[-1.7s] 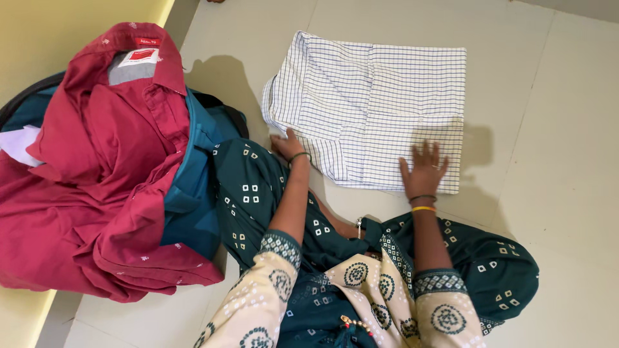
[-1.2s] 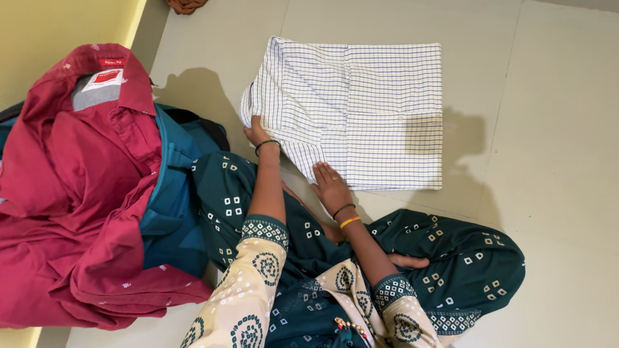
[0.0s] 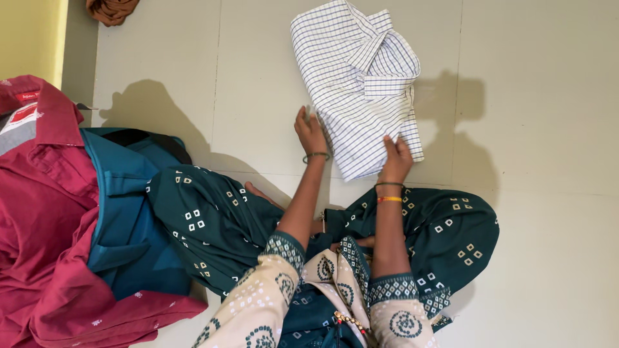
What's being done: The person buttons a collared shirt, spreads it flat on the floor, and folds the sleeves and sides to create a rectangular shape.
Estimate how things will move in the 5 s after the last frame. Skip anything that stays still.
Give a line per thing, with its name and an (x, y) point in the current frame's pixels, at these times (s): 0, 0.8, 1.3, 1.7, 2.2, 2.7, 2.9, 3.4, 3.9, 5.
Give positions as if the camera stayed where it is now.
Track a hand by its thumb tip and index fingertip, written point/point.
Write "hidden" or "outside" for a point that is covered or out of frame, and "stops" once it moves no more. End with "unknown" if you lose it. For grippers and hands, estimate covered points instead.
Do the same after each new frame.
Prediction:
white checked collared shirt: (356, 92) (357, 101) (342, 144) (340, 144) (349, 130) (345, 128) (348, 128) (344, 132) stops
left hand: (312, 114)/(302, 107) (335, 135)/(314, 125) (325, 174)/(333, 167) (272, 130)/(267, 122) (278, 100)/(261, 92) (279, 113)/(262, 103) (338, 145)/(329, 122) (337, 149)/(327, 125) (290, 140)/(272, 120) (331, 149)/(314, 121)
right hand: (386, 138)/(388, 133) (408, 133)/(416, 134) (389, 114)/(394, 109) (384, 115)/(391, 112) (414, 113)/(424, 117) (408, 104)/(416, 110) (407, 105)/(417, 110) (340, 144)/(359, 121) (369, 136)/(406, 124) (349, 143)/(376, 123)

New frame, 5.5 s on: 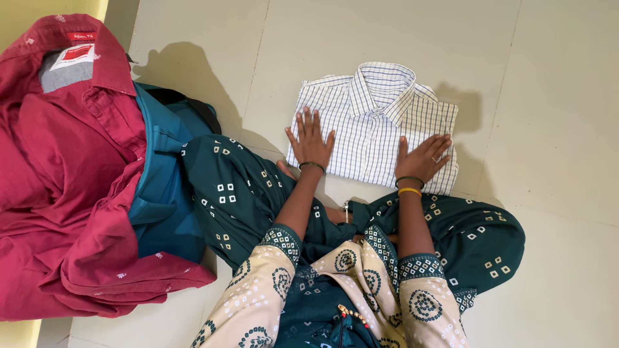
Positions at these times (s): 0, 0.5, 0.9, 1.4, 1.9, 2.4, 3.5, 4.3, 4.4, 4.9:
white checked collared shirt: (374, 131) (374, 131) (374, 131) (374, 131) (374, 131) (374, 131) (367, 138) (388, 112) (384, 117) (386, 122)
left hand: (333, 131)/(314, 111) (359, 149)/(348, 123) (335, 133)/(314, 109) (360, 153)/(347, 125) (355, 145)/(340, 116) (334, 135)/(313, 113) (323, 100)/(308, 101) (312, 130)/(320, 126) (309, 141)/(315, 141) (365, 138)/(368, 120)
right hand: (402, 138)/(439, 135) (365, 145)/(395, 127) (394, 141)/(429, 133) (368, 147)/(402, 130) (375, 143)/(411, 127) (392, 140)/(431, 135) (426, 128)/(445, 116) (453, 143)/(453, 132) (445, 152)/(438, 147) (378, 130)/(382, 115)

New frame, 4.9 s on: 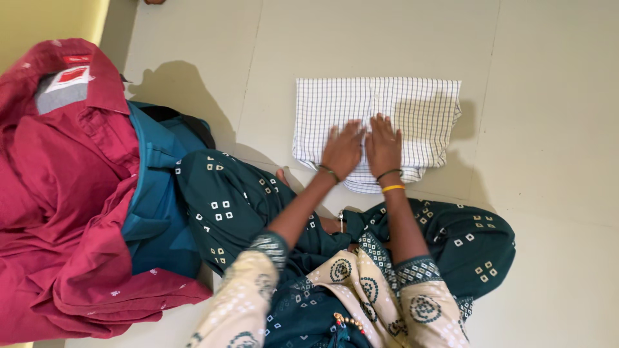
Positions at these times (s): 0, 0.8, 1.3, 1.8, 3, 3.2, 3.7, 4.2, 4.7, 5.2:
left hand: (358, 145)/(360, 127) (362, 131)/(372, 126) (382, 130)/(384, 110) (378, 132)/(377, 110) (389, 124)/(385, 96) (391, 113)/(377, 86) (384, 141)/(380, 118) (338, 131)/(324, 109) (353, 157)/(348, 132) (343, 190)/(354, 160)
right hand: (370, 137)/(374, 122) (369, 153)/(374, 144) (358, 158)/(383, 135) (364, 159)/(389, 141) (365, 163)/(383, 142) (364, 164)/(383, 142) (391, 143)/(396, 123) (425, 131)/(462, 130) (403, 148)/(427, 130) (390, 189)/(380, 158)

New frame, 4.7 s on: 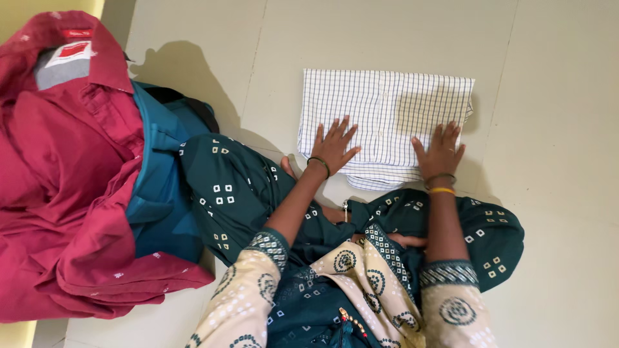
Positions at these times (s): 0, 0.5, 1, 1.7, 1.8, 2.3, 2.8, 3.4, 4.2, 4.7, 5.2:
white checked collared shirt: (384, 122) (384, 122) (379, 113) (375, 140) (373, 136) (380, 130) (380, 130) (377, 134) (378, 132) stops
left hand: (360, 149)/(356, 124) (348, 183)/(361, 153) (343, 153)/(348, 137) (359, 97)/(361, 79) (359, 90)/(359, 73) (377, 111)/(371, 85) (368, 112)/(368, 88) (325, 92)/(319, 86) (345, 93)/(345, 79) (336, 80)/(333, 81) (340, 82)/(334, 70)
right hand: (411, 142)/(438, 124) (396, 183)/(387, 151) (405, 158)/(396, 147) (426, 115)/(432, 94) (421, 108)/(432, 84) (390, 110)/(413, 94) (400, 117)/(422, 102) (433, 117)/(436, 124) (435, 110)/(442, 102) (444, 108)/(450, 106) (444, 104)/(446, 102)

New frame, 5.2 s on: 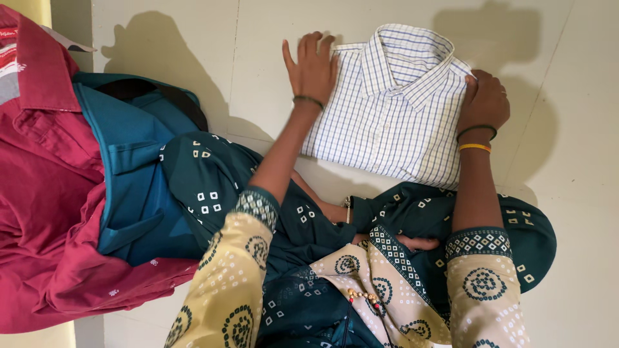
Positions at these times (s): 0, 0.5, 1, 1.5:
left hand: (338, 58)/(331, 42) (360, 110)/(351, 79) (335, 107)/(307, 80) (310, 110)/(279, 91)
right hand: (471, 78)/(475, 74) (431, 105)/(471, 86) (449, 119)/(498, 110) (456, 123)/(507, 119)

